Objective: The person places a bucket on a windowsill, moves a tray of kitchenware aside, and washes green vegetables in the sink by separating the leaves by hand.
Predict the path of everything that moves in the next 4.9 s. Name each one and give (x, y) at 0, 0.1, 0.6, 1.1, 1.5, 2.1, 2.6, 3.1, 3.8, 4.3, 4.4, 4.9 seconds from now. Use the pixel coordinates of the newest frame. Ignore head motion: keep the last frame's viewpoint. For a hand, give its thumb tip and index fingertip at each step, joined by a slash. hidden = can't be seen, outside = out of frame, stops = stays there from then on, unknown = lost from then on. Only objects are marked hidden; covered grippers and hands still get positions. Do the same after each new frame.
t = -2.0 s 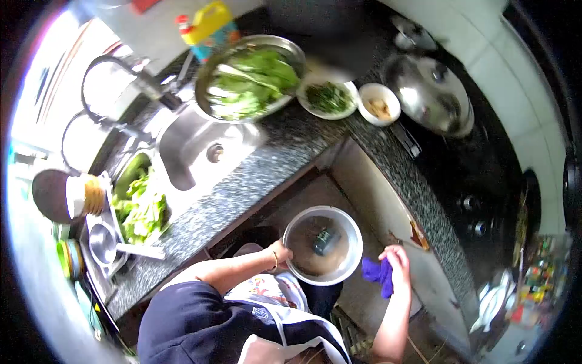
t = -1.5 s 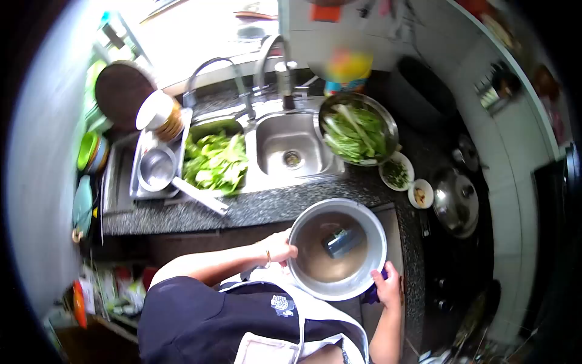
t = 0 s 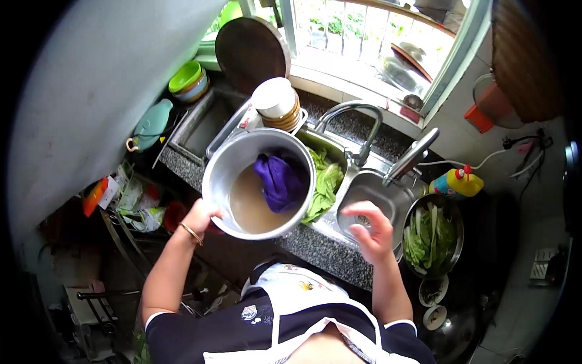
round metal bucket: (259, 183) (255, 157) (321, 40) (349, 39) (349, 47) (346, 51) stops
purple cloth: (279, 181) (278, 154) (332, 35) (358, 41) (355, 49) stops
metal tray of kitchenware: (238, 127) (238, 127) (238, 127) (238, 127) (238, 127) (238, 127) (255, 140) (250, 140) (238, 143) (223, 139) (217, 135) (207, 126)
left hand: (219, 211)/(224, 207) (214, 186)/(221, 182) (291, 41)/(296, 52) (336, 45)/(338, 51) (341, 47)/(339, 55) (302, 147)/(301, 141) (242, 179)/(240, 178) (239, 169)/(242, 173) (218, 171)/(220, 171) (206, 167)/(208, 165) (202, 163)/(203, 161) (193, 150)/(192, 152)
right hand: (348, 228)/(348, 215) (379, 230)/(377, 225) (395, 244)/(395, 242) (384, 239)/(386, 240) (375, 220)/(377, 221) (347, 218)/(351, 215) (344, 244)/(347, 241) (283, 162)/(287, 165) (261, 159)/(270, 157) (245, 150)/(254, 147) (240, 145)/(249, 141) (224, 126)/(231, 122)

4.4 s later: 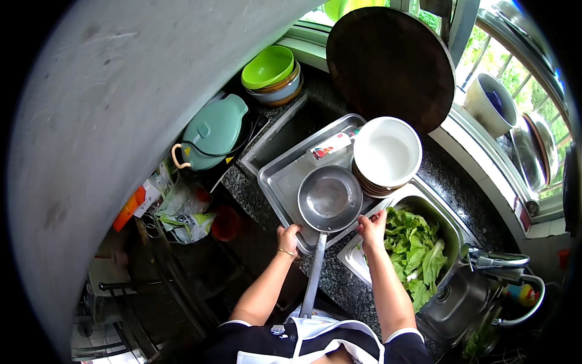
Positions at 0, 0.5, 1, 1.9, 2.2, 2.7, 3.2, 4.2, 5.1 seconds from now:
metal tray of kitchenware: (320, 180) (300, 153) stops
pile of leafy greens: (412, 252) (412, 252) (412, 252) (412, 252) (401, 252) (398, 253) (393, 253) (399, 255) (406, 252)
left hand: (299, 227)/(300, 222) (280, 194)/(278, 193) (273, 185)/(273, 194) (277, 186)/(263, 193) (402, 239)/(400, 235) (418, 249)/(420, 232) (410, 252)/(405, 241) (417, 230)/(416, 229) (439, 234)/(438, 233)
right hand: (360, 216)/(372, 211) (332, 170)/(342, 165) (327, 165)/(345, 160) (415, 266)/(419, 264) (430, 254)/(443, 248) (413, 258)/(431, 254) (407, 258)/(424, 254) (423, 243)/(431, 245) (434, 239)/(431, 238)

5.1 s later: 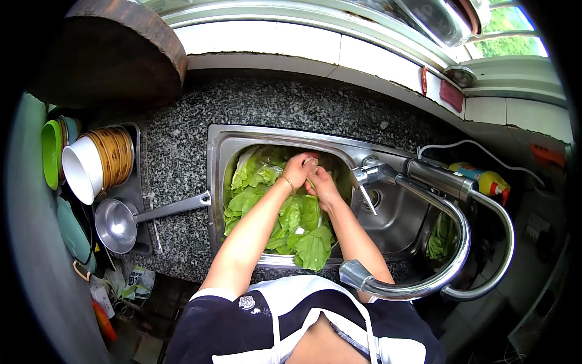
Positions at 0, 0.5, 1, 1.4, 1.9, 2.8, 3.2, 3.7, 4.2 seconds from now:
handful of green leaves: (312, 173) (299, 175) (294, 173) (296, 176) (301, 178) (306, 189) (306, 172) (314, 182) (313, 172)
left hand: (312, 163)/(314, 158) (289, 164)/(289, 160) (265, 175)/(258, 163) (296, 182)/(287, 171) (285, 161)/(283, 159) (292, 186)/(289, 176) (294, 156)/(297, 149) (292, 169)/(285, 161) (288, 157)/(285, 156)
right hand: (308, 172)/(305, 173) (302, 169)/(308, 163) (297, 177)/(298, 172) (299, 179)/(297, 175) (310, 168)/(312, 164) (301, 182)/(300, 179) (304, 178)/(307, 168) (307, 182)/(313, 172) (313, 170)/(319, 162)

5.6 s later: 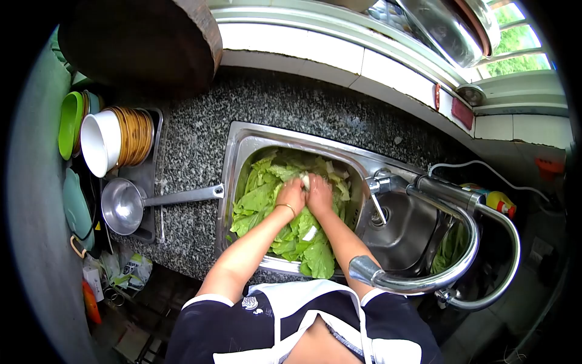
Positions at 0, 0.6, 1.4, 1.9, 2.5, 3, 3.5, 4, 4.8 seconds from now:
chrome gooseneck faucet with wide nozzle: (443, 277) (443, 277) (443, 277) (443, 277) (443, 277) (443, 277) (443, 277) (443, 277) (457, 292)
pile of leafy greens: (289, 214) (314, 220) (325, 239) (329, 241) (312, 237) (308, 218) (313, 238) (291, 215) (287, 205)
handful of green leaves: (306, 185) (344, 224) (458, 246) (454, 249) stops
left hand: (301, 189)/(302, 184) (298, 190)/(297, 182) (302, 221)/(302, 210) (305, 228)/(306, 219) (321, 240)/(322, 234) (302, 228)/(309, 207) (306, 189)/(312, 186) (303, 183)/(303, 169) (348, 269)/(367, 247)
right hand: (310, 187)/(314, 173) (342, 222)/(356, 211) (457, 254)/(477, 253) (439, 271)/(445, 268) (388, 242)/(391, 235) (314, 229)/(312, 215) (322, 222)/(326, 210) (324, 190)/(333, 183) (331, 187)/(335, 181)

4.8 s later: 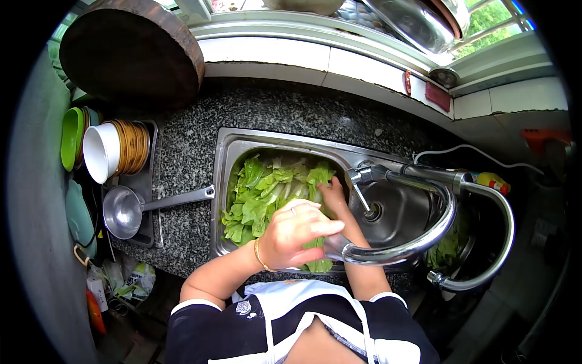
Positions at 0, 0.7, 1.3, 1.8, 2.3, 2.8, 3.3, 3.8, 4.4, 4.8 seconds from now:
chrome gooseneck faucet with wide nozzle: (418, 246) (391, 187) (397, 193) stops
pile of leafy greens: (273, 200) (286, 212) (286, 212) (282, 215) stops
handful of green leaves: hidden (314, 210) (318, 205) (316, 205) (309, 210) (322, 217) (302, 212) (302, 209) (311, 216) (311, 224)
left hand: (325, 250)/(340, 225) (307, 162)/(310, 153) (365, 218)/(358, 219) (311, 192)/(310, 191) (287, 176)/(282, 177) (285, 205)/(293, 198) (292, 168)/(290, 159) (291, 178)/(290, 165) (299, 189)/(298, 178) (301, 195)/(301, 191)
right hand: (318, 183)/(323, 178) (318, 194)/(321, 186) (325, 202)/(322, 196) (331, 183)/(329, 179) (316, 176)/(316, 179) (325, 194)/(322, 198) (306, 188)/(307, 181) (314, 179)/(318, 163) (312, 182)/(309, 178) (308, 187)/(304, 185)

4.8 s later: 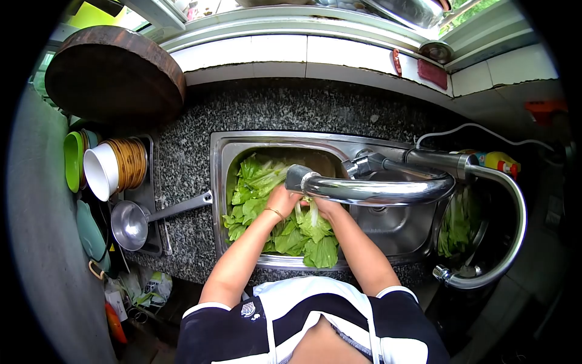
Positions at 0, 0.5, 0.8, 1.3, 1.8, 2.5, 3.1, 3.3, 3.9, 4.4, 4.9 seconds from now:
pile of leafy greens: (277, 214) (277, 214) (277, 214) (288, 214) (282, 213) (286, 214) (287, 212) stops
handful of green leaves: (314, 220) (318, 222) (320, 227) (356, 237) (315, 227) (314, 216) (318, 213) (324, 210) (336, 232) (473, 276) (465, 230)
left hand: (300, 191)/(301, 187) (298, 199)/(299, 194) (301, 202)/(300, 195) (290, 187)/(291, 183) (289, 172)/(286, 166) (285, 166)/(286, 165) (303, 174)/(305, 167) (284, 185)/(289, 177) (278, 202)/(278, 192) (262, 211)/(262, 202) (304, 175)/(306, 170)
right hand: (308, 182)/(304, 181) (304, 194)/(298, 199) (303, 198)/(302, 201) (378, 211)/(389, 201) (308, 183)/(307, 182) (309, 181)/(313, 171) (317, 178)/(325, 171) (329, 202)/(339, 192) (351, 213)/(361, 212) (497, 282)/(501, 286) (407, 245)/(413, 241)

